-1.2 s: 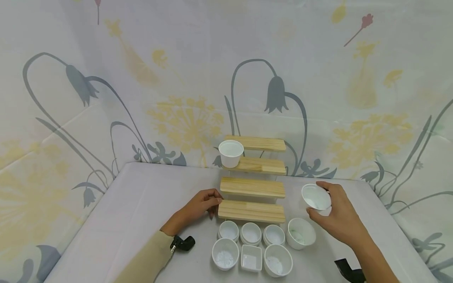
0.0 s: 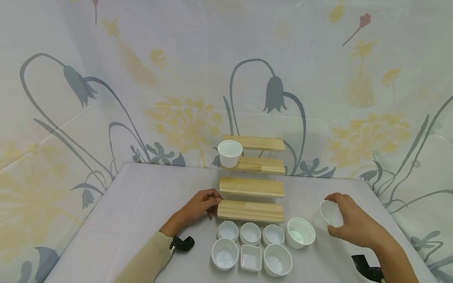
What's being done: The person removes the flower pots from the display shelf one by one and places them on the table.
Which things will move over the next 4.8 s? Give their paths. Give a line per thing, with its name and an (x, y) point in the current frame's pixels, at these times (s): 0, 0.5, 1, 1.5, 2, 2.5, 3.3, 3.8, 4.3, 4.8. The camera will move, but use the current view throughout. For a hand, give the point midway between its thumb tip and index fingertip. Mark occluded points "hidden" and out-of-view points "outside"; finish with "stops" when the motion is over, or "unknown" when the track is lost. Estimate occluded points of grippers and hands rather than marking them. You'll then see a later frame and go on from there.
round white plastic pot: (331, 216) (329, 221) (327, 228) (326, 232) stops
right hand: (327, 214) (327, 219) (326, 226) (326, 229) (322, 231) (320, 230) (316, 211) (311, 195) (301, 190) (288, 184)

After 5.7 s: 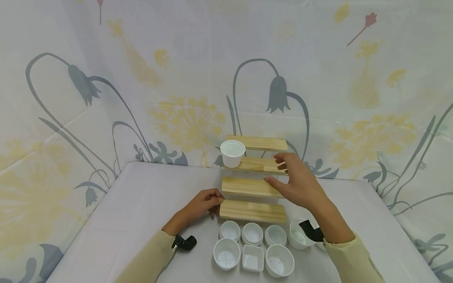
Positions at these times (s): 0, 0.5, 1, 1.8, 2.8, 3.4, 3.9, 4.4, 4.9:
round white plastic pot: (233, 153) (233, 153) (233, 153) (232, 153) (233, 153) (236, 153) (240, 155) (245, 161) (252, 166)
right hand: (272, 168) (260, 160) (246, 152) (236, 149) (234, 148) (236, 149) (239, 152) (245, 158) (252, 164)

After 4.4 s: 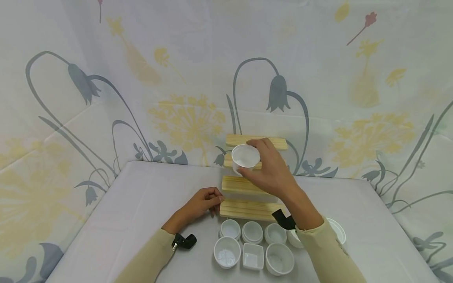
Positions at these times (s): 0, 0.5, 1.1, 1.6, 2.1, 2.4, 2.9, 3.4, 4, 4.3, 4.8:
round white plastic pot: (245, 160) (252, 165) (264, 173) (271, 180) (277, 187) (280, 190) (291, 194) (300, 198) (313, 199) (323, 202) (337, 206)
right hand: (245, 157) (252, 163) (263, 171) (270, 178) (276, 185) (279, 189) (289, 192) (298, 196) (311, 197) (320, 198) (335, 202)

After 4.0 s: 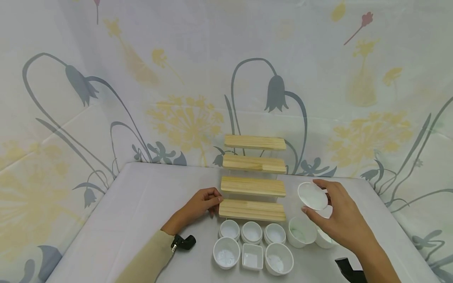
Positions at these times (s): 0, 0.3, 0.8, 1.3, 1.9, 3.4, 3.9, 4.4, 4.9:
round white plastic pot: (311, 198) (322, 201) (336, 205) (350, 207) (362, 214) (361, 233) (358, 236) stops
right hand: (310, 196) (319, 198) (334, 201) (346, 206) (358, 211) (360, 231) (358, 234) (357, 235) (355, 226)

